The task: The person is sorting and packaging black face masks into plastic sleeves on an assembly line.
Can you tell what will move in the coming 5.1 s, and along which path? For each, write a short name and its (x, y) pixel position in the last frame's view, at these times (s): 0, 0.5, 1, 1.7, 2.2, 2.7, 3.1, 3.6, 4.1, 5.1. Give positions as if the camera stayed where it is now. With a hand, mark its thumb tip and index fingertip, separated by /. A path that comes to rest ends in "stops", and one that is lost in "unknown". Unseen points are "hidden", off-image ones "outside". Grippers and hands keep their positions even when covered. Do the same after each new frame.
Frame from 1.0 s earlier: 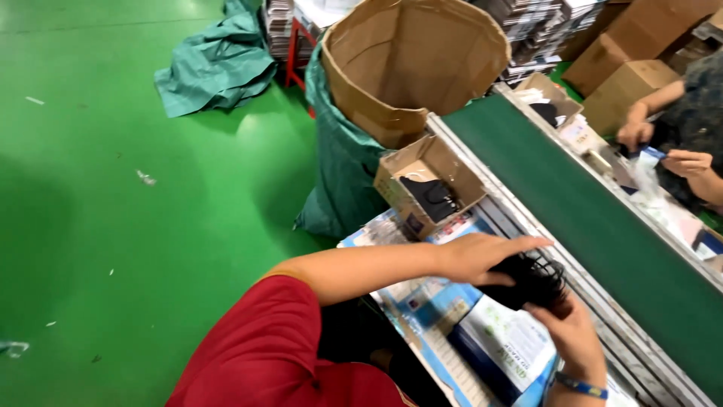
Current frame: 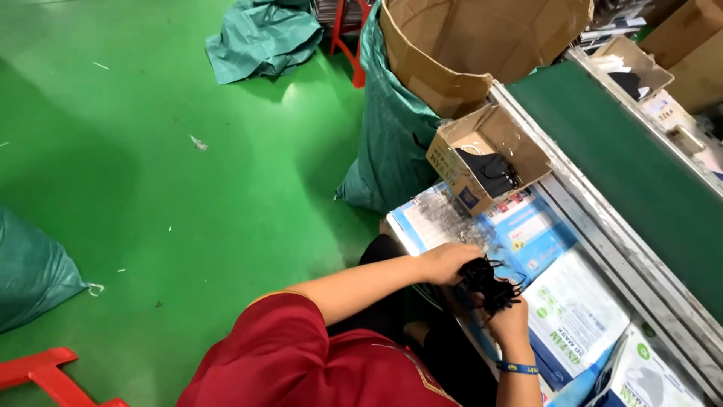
stack of black face masks: (488, 285) (544, 342) (463, 291) (460, 402) (507, 355) (505, 317) (474, 288) hidden hidden hidden
white and blue plastic mask sleeve: (568, 320) (568, 320) (568, 320) (601, 321) (609, 310) (610, 335) (527, 322) (468, 375) (470, 381) (517, 404)
left hand: (467, 283)/(482, 265) (512, 346)/(544, 308) (447, 291)/(454, 286) (452, 390)/(469, 388) (504, 345)/(521, 339) (513, 315)/(526, 298) (486, 307)/(492, 304) (448, 385)/(455, 382) (484, 362)/(492, 339) (510, 378)/(497, 364)
right hand: (472, 295)/(484, 288) (501, 333)/(509, 321) (534, 348)/(538, 336) (524, 361)/(532, 351) (550, 342)/(540, 323) (536, 327)/(558, 310) (478, 328)/(498, 300) (458, 383)/(487, 335) (492, 368)/(487, 361) (563, 404)/(569, 394)

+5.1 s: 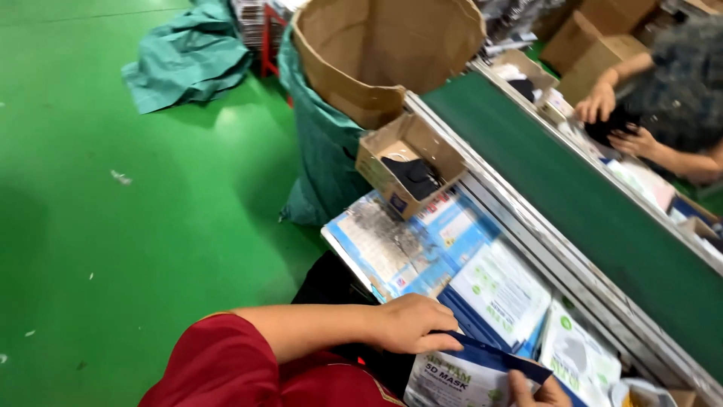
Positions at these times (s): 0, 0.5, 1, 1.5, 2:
white and blue plastic mask sleeve: (472, 378) (460, 373) (537, 130) (483, 78) (483, 78)
left hand: (454, 351)/(442, 342) (452, 359)/(438, 345) (492, 170)/(491, 164) (411, 272)/(415, 249) (404, 269)/(406, 254)

